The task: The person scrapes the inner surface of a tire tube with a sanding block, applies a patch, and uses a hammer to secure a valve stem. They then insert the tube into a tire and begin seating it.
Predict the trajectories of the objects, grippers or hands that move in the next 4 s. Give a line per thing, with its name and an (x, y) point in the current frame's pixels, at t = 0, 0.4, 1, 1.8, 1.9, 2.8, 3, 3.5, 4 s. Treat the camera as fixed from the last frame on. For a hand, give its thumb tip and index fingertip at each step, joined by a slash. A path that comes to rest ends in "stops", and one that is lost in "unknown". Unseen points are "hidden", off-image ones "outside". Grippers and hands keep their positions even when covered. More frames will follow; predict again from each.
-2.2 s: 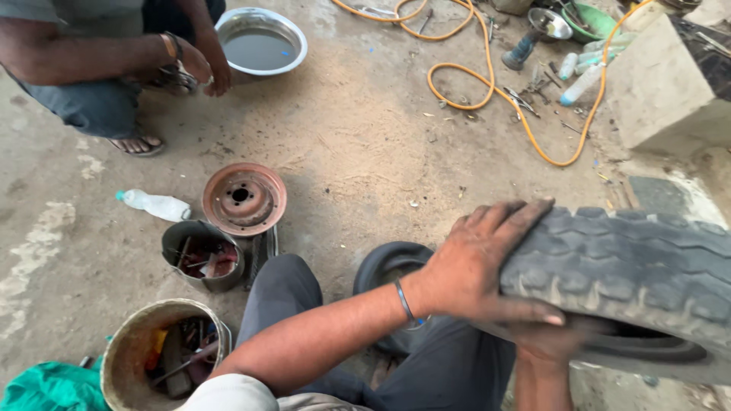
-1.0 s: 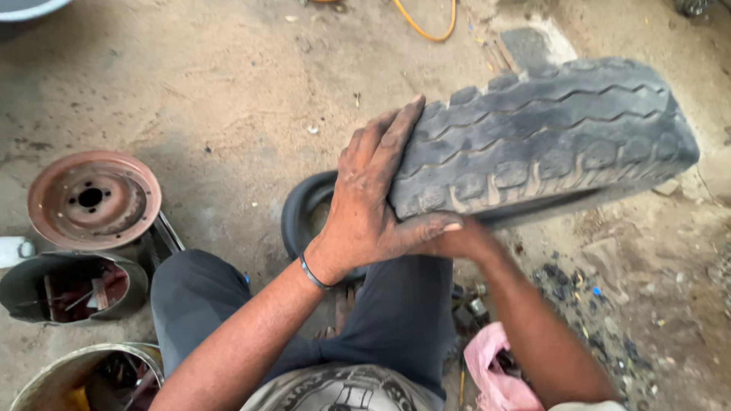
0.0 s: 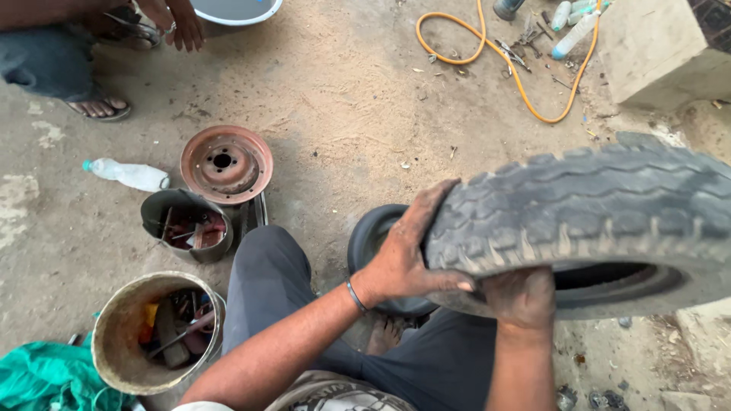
worn black rubber tire: (583, 234) (497, 222) (352, 263) (369, 258) (363, 254) (342, 242) stops
left hand: (468, 293)/(447, 185) (402, 327)/(351, 223) (368, 241)/(335, 202) (388, 212)/(381, 196) (375, 201)/(372, 190) (352, 190)/(338, 176) (353, 193)/(347, 178) (352, 188)/(350, 184) (347, 186)/(348, 184)
right hand: (528, 257)/(506, 234) (465, 278)/(452, 226) (393, 225)/(362, 218) (410, 237)/(381, 215) (388, 233)/(361, 218) (305, 247)/(299, 245) (304, 304)/(311, 295) (301, 306)/(307, 295) (295, 273)/(305, 266)

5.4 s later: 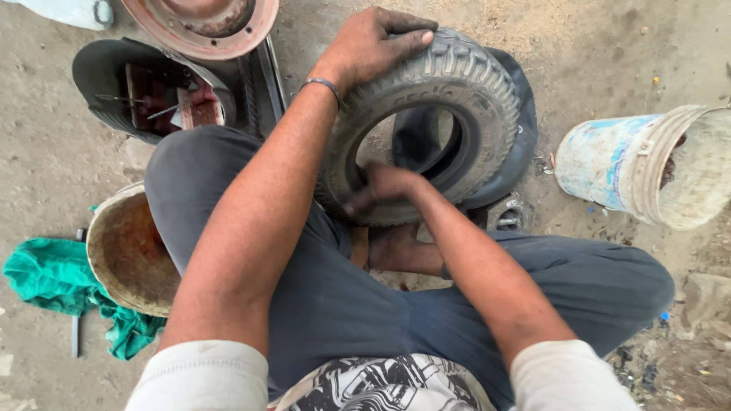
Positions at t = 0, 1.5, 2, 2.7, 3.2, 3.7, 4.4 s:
worn black rubber tire: (418, 131) (425, 137) (422, 136) (419, 139) (434, 143) (426, 133) (422, 127)
left hand: (434, 38)/(431, 21) (438, 83)/(428, 25) (438, 83)/(425, 23) (436, 82)/(424, 23) (457, 98)/(463, 44) (451, 107)/(453, 31) (448, 95)/(449, 24)
right hand: (345, 206)/(347, 182) (341, 157)/(339, 142) (365, 226)/(379, 198) (341, 194)/(348, 174) (339, 206)/(348, 183) (380, 131)/(372, 111) (337, 153)/(335, 133)

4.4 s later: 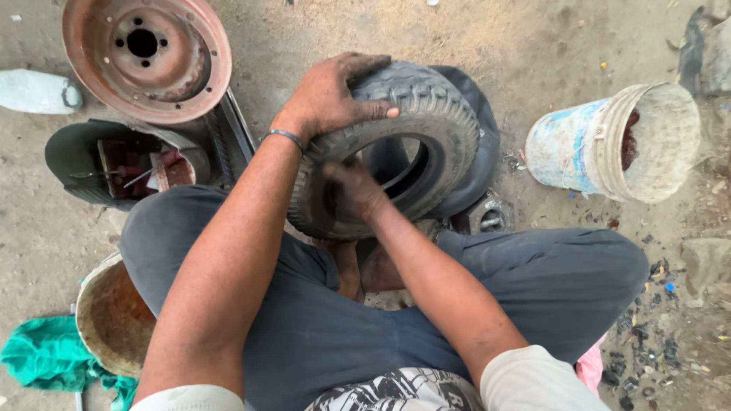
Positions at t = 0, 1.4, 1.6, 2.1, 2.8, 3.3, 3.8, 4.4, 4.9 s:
left hand: (397, 119)/(387, 56) (400, 122)/(388, 55) (400, 121)/(387, 54) (409, 126)/(405, 69) (403, 98)/(382, 55) (400, 95)/(381, 53) (399, 96)/(382, 54) (396, 99)/(385, 57) (406, 114)/(402, 69)
right hand: (308, 188)/(305, 169) (338, 240)/(345, 212) (337, 240)/(342, 210) (322, 236)/(322, 211) (325, 227)/(327, 203) (309, 163)/(297, 150) (323, 221)/(322, 197) (328, 228)/(331, 205) (321, 231)/(321, 209)

